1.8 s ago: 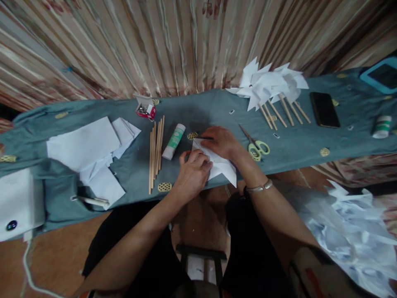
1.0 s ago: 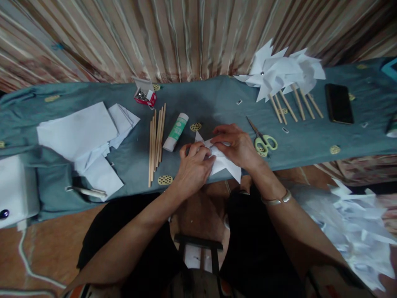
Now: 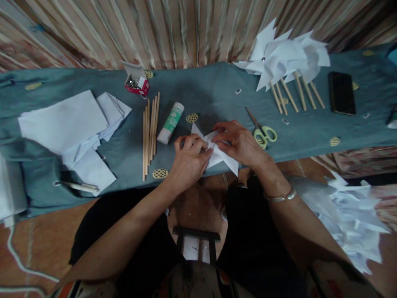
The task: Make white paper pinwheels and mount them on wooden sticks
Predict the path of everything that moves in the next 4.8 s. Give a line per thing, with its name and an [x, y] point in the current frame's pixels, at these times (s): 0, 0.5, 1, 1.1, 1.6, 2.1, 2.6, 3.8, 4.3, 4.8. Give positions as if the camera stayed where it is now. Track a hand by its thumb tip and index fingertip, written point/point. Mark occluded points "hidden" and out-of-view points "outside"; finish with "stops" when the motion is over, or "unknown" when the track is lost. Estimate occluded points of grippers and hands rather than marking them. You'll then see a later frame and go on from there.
right hand: [219, 142]/[210, 144] [214, 144]/[210, 144] [213, 143]/[209, 141] [213, 144]/[209, 141] [213, 144]/[209, 140] [213, 141]/[209, 142] [214, 143]/[209, 142] [226, 130]/[228, 120] [219, 142]/[226, 135] [218, 141]/[225, 130]

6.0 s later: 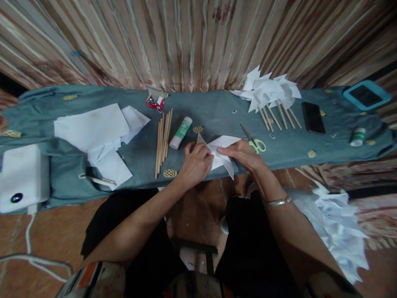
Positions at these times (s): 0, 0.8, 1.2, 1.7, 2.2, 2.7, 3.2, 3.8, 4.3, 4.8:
white paper pinwheel: [215, 153] [214, 153] [218, 148] [220, 148] [219, 150] [217, 147] [212, 149] [226, 149] [211, 139] [180, 127]
left hand: [211, 161]/[213, 161] [212, 161]/[215, 160] [208, 148]/[203, 131] [220, 152]/[216, 152] [218, 150]/[215, 153] [217, 149]/[215, 150] [211, 152]/[208, 146] [226, 151]/[221, 146] [211, 142]/[205, 139] [181, 127]/[177, 127]
right hand: [215, 150]/[228, 157] [216, 152]/[218, 144] [219, 147]/[220, 144] [218, 147]/[224, 148] [216, 151]/[222, 152] [217, 150]/[220, 142] [212, 153]/[214, 141] [227, 156]/[227, 147] [231, 130]/[228, 125] [228, 111]/[227, 113]

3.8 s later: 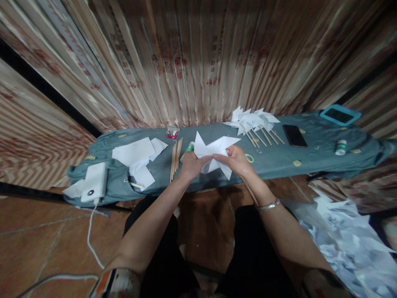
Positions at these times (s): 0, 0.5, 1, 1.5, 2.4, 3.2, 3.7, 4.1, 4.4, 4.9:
white paper pinwheel: [212, 155] [205, 151] [186, 145] [130, 132] [134, 131] [138, 132] [134, 131] [159, 135] [179, 142] [197, 146]
left hand: [213, 156]/[210, 154] [205, 152]/[202, 152] [187, 144]/[184, 145] [133, 132]/[129, 131] [136, 131]/[133, 132] [140, 132]/[137, 134] [137, 132]/[133, 133] [160, 135]/[158, 135] [180, 142]/[178, 142] [196, 147]/[195, 148]
right hand: [210, 156]/[213, 154] [214, 144]/[216, 142] [214, 135]/[215, 136] [190, 141]/[193, 144] unknown

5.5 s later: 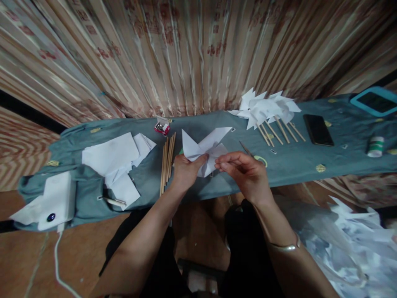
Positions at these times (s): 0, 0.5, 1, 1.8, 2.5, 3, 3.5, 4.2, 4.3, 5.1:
white paper pinwheel: [207, 153] [214, 157] [214, 159] [214, 160] [215, 161] stops
small metal thumbtack: hidden [218, 159] [217, 161] [218, 162] [218, 163] [219, 165] [219, 167] [218, 164] stops
left hand: [208, 156]/[206, 154] [216, 159]/[212, 159] [217, 161]/[213, 161] [218, 163]/[213, 162] [221, 164]/[215, 161] [221, 165]/[215, 162] [220, 167]/[214, 164] [218, 165]/[214, 163] [218, 164]/[214, 163] [218, 164]/[212, 166]
right hand: [220, 165]/[221, 163] [219, 162]/[226, 158] [219, 162]/[225, 158] [220, 164]/[225, 160] [217, 163]/[225, 159] [219, 166]/[220, 152] [219, 168]/[220, 165] stops

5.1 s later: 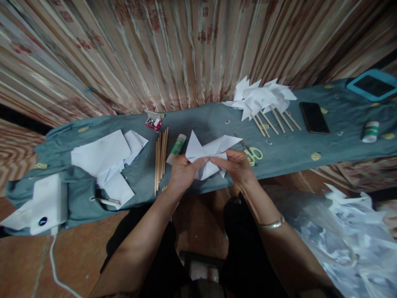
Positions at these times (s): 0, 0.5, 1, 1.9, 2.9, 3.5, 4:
white paper pinwheel: [208, 157] [209, 157] [210, 158] [209, 164] [205, 177] [232, 161] [247, 165]
small metal thumbtack: [210, 158] [210, 158] [210, 159] [209, 166] [206, 179] [232, 161] [247, 165]
left hand: [210, 158]/[205, 160] [211, 158]/[206, 156] [213, 159]/[206, 157] [211, 168]/[206, 162] [208, 180]/[202, 173] [170, 149]/[171, 145] [168, 145]/[171, 137]
right hand: [209, 159]/[213, 159] [210, 160]/[213, 158] [211, 160]/[212, 159] [209, 169]/[209, 161] [207, 183]/[206, 175] [231, 166]/[231, 156] [250, 168]/[246, 160]

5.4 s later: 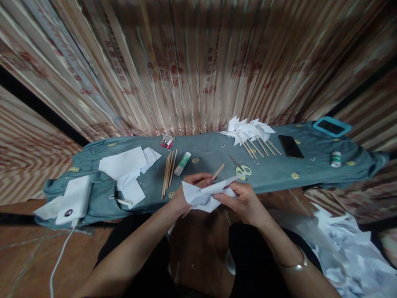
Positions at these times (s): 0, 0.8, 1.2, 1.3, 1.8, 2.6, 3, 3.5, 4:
white paper pinwheel: [210, 195] [211, 198] [212, 197] [212, 197] [213, 199] [213, 199] [213, 200] [213, 189] [211, 180]
small metal thumbtack: hidden hidden hidden hidden hidden hidden hidden [215, 188] [212, 180]
wooden stick: [202, 191] [199, 198] [200, 200] [201, 199] [201, 200] [200, 200] [199, 199] [196, 204] [191, 207]
left hand: [217, 181]/[214, 180] [212, 189]/[214, 193] [211, 199]/[213, 193] [212, 200]/[213, 194] [213, 195]/[214, 195] [210, 196]/[212, 194] [208, 195]/[212, 194] [208, 195]/[200, 205] [208, 189]/[209, 192]
right hand: [213, 196]/[212, 193] [227, 196]/[218, 192] [227, 194]/[220, 190] [228, 195]/[220, 190] [230, 196]/[220, 192] [228, 197]/[219, 194] [226, 197]/[219, 195] [217, 187]/[216, 189] [210, 181]/[214, 180]

